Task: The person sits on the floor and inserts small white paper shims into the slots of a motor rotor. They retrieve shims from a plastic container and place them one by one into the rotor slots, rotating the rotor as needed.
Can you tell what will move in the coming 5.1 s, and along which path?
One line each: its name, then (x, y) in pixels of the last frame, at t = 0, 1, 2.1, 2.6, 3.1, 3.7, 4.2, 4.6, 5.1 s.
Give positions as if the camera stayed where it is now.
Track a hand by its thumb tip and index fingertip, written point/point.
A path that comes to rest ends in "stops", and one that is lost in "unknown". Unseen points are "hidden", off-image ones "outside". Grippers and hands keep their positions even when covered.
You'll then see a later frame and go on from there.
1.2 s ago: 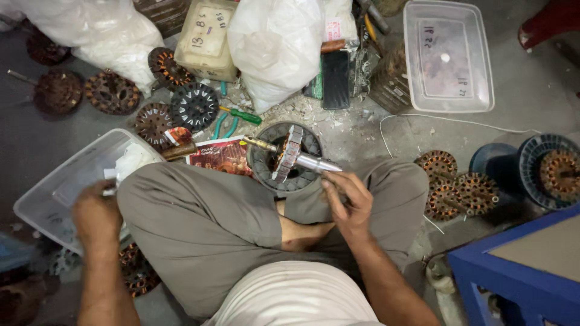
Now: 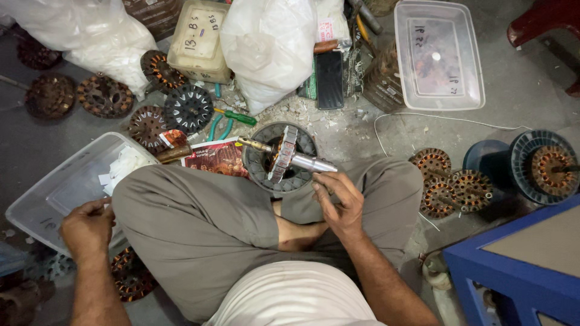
small white paper shim: (106, 203) (273, 206) (278, 175) (280, 172) (282, 172) hidden hidden hidden hidden
left hand: (115, 198)/(108, 192) (266, 214)/(266, 206) (272, 186)/(268, 172) (275, 181)/(273, 167) (277, 182)/(274, 168) (276, 182)/(273, 170) (266, 201)/(262, 190) (276, 212)/(276, 205) (277, 210)/(276, 207)
right hand: (315, 185)/(316, 175) (285, 213)/(282, 198) (292, 180)/(296, 171) (289, 180)/(291, 172) (292, 178)/(293, 170) (290, 180)/(289, 173) (344, 216)/(338, 210) (328, 235)/(319, 223) (317, 233)/(314, 218)

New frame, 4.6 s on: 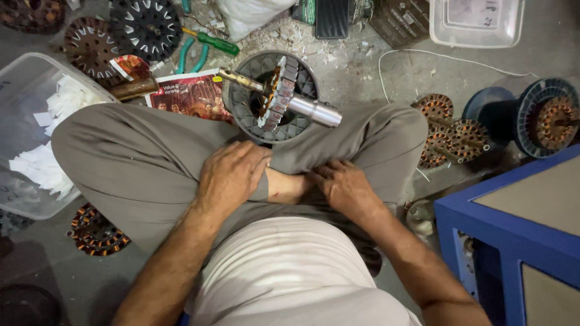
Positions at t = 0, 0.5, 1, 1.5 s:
right hand: (319, 184)/(309, 171) (307, 181)/(303, 165) (306, 177)/(298, 163) (291, 175)/(292, 157)

